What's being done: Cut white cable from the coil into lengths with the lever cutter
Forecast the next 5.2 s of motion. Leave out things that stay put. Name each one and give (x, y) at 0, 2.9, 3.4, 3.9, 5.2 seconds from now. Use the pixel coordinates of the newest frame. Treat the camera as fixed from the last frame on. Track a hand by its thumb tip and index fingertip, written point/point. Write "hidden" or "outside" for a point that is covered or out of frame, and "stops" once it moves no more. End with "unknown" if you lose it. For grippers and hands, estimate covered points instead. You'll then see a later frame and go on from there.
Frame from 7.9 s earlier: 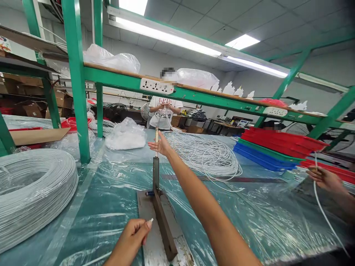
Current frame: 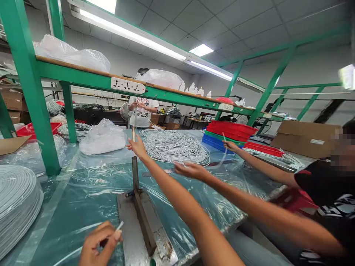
white cable: (114, 233) (99, 240) (116, 239) hidden (132, 221)
right hand: (129, 139)/(131, 137) (102, 229)/(84, 242) unknown

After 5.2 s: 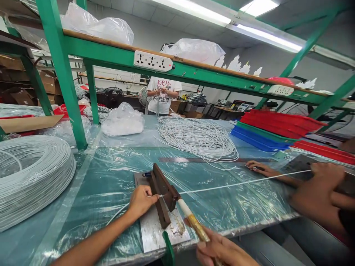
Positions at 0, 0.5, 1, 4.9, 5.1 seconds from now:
cutter lever with wooden handle: hidden hidden (186, 198) (154, 137) (154, 137)
white cable: (149, 197) (149, 198) (143, 178) (150, 205) (146, 201)
left hand: (158, 195)/(149, 199) (158, 195)/(150, 199) (151, 171)/(146, 181) (162, 207)/(161, 210) (159, 200)/(157, 208)

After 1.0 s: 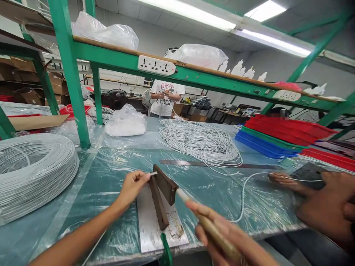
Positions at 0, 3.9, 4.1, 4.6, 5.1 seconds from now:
cutter lever with wooden handle: (185, 198) (155, 138) (155, 138) (155, 136) (185, 180)
white cable: (143, 177) (150, 204) (146, 200) (150, 199) (150, 198)
left hand: (151, 171)/(147, 181) (161, 207)/(160, 210) (158, 200)/(157, 208) (160, 196)/(154, 208) (160, 196)/(152, 207)

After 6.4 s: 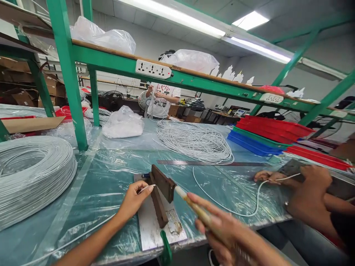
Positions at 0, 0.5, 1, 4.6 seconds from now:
white cable: (142, 191) (139, 202) (127, 179) (149, 203)
left hand: (153, 186)/(148, 195) (146, 195)/(142, 212) (132, 175)/(135, 193) (159, 201)/(153, 209)

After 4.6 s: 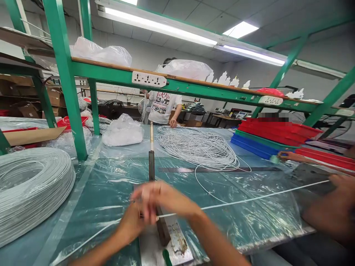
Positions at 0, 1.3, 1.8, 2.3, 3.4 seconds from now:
cutter lever with wooden handle: (152, 146) (184, 222) hidden hidden (152, 146)
white cable: (147, 217) (149, 212) (150, 212) (144, 207) (125, 190)
left hand: (157, 215)/(151, 225) (158, 210)/(150, 214) (159, 210)/(150, 215) (156, 203)/(149, 211) (129, 187)/(130, 209)
right hand: (140, 193)/(131, 199) (201, 242)/(191, 220) unknown

